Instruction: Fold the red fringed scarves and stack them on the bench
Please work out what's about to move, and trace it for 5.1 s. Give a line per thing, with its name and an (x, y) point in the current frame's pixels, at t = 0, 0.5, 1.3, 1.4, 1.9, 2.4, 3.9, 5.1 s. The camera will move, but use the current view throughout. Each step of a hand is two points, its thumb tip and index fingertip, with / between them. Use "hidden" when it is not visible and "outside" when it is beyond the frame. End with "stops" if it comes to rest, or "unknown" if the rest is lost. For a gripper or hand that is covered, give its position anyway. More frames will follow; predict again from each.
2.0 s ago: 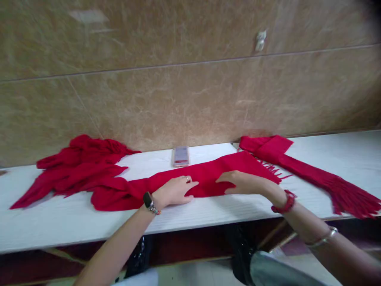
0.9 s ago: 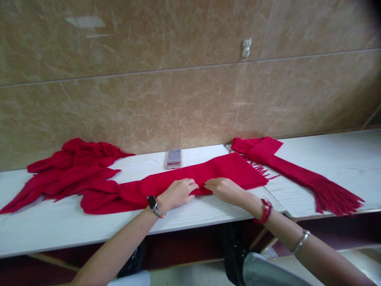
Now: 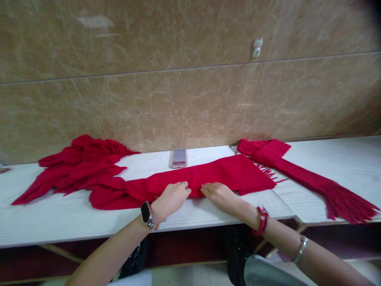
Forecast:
red fringed scarf: (187, 177) (182, 182) (180, 182) (180, 181) (180, 183) (184, 181) stops
left hand: (184, 193)/(189, 194) (164, 197)/(169, 196) (159, 200)/(163, 199) (159, 199)/(164, 198) (163, 200)/(169, 197) (197, 197)/(199, 199) (201, 207)/(207, 203) (205, 199)/(197, 179)
right hand: (207, 194)/(202, 193) (190, 196)/(188, 198) (177, 199)/(175, 199) (177, 200)/(176, 200) (205, 193)/(200, 190) (220, 191)/(220, 197) (221, 196)/(215, 199) (221, 205)/(211, 196)

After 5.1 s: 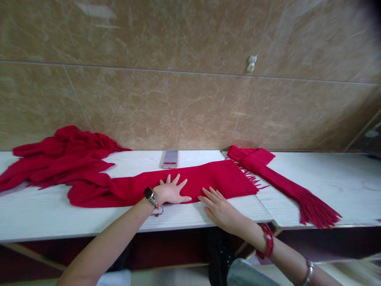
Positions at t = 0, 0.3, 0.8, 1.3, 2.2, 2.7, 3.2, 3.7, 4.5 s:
left hand: (192, 201)/(186, 181) (195, 196)/(200, 187) (194, 188)/(201, 181) (198, 190)/(202, 180) (204, 178)/(207, 172) (182, 205)/(187, 190) (176, 197)/(184, 194) (181, 195)/(182, 199) (187, 209)/(187, 205)
right hand: (207, 208)/(198, 199) (205, 212)/(197, 198) (205, 210)/(197, 198) (215, 184)/(208, 183) (213, 190)/(207, 181) (208, 194)/(202, 187) (196, 199)/(191, 193) (196, 195)/(197, 200) (198, 198)/(193, 200)

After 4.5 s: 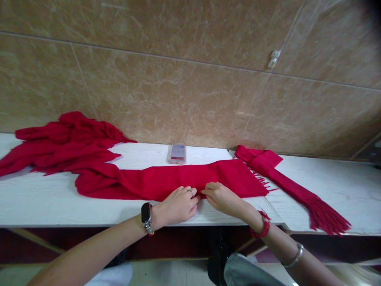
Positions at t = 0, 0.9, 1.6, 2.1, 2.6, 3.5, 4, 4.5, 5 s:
right hand: (207, 195)/(201, 197) (208, 184)/(199, 183) (206, 182)/(198, 184) (206, 179)/(196, 178) unknown

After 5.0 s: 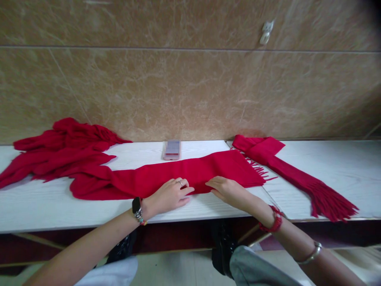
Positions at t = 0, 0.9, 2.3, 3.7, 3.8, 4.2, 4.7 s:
left hand: (189, 197)/(194, 191) (187, 192)/(191, 194) (185, 186)/(188, 186) (188, 179)/(191, 178) (188, 180)/(192, 178) (184, 179)/(188, 176) (179, 176)/(187, 171)
right hand: (213, 189)/(205, 187) (213, 192)/(211, 194) (208, 192)/(204, 192) (207, 193)/(203, 195) stops

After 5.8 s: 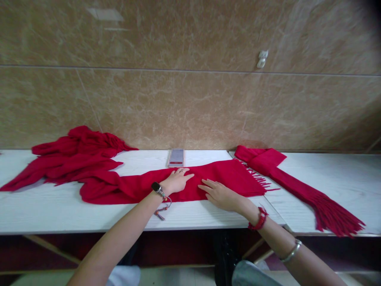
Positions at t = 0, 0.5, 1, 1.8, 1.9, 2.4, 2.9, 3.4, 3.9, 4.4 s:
left hand: (184, 181)/(193, 175) (185, 184)/(192, 175) (183, 183)/(182, 174) (179, 194)/(182, 194) (179, 194)/(181, 196) (179, 202)/(186, 201) (187, 213)/(189, 204) (184, 211)/(189, 206) (182, 214)/(190, 205) (181, 211)/(190, 203)
right hand: (207, 195)/(199, 187) (200, 178)/(195, 175) unknown

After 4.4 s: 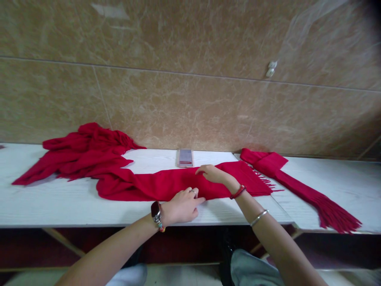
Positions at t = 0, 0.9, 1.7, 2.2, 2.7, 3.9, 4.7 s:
left hand: (196, 208)/(203, 201) (194, 206)/(205, 200) (200, 183)/(202, 181) (201, 188)/(197, 175) (204, 194)/(204, 182) (207, 198)/(207, 200) (210, 204)/(215, 201)
right hand: (204, 174)/(196, 176) (199, 178)/(194, 172) (205, 172)/(203, 163) (204, 188)/(202, 176) (212, 193)/(207, 181) (219, 198)/(216, 200) (218, 179)/(210, 182)

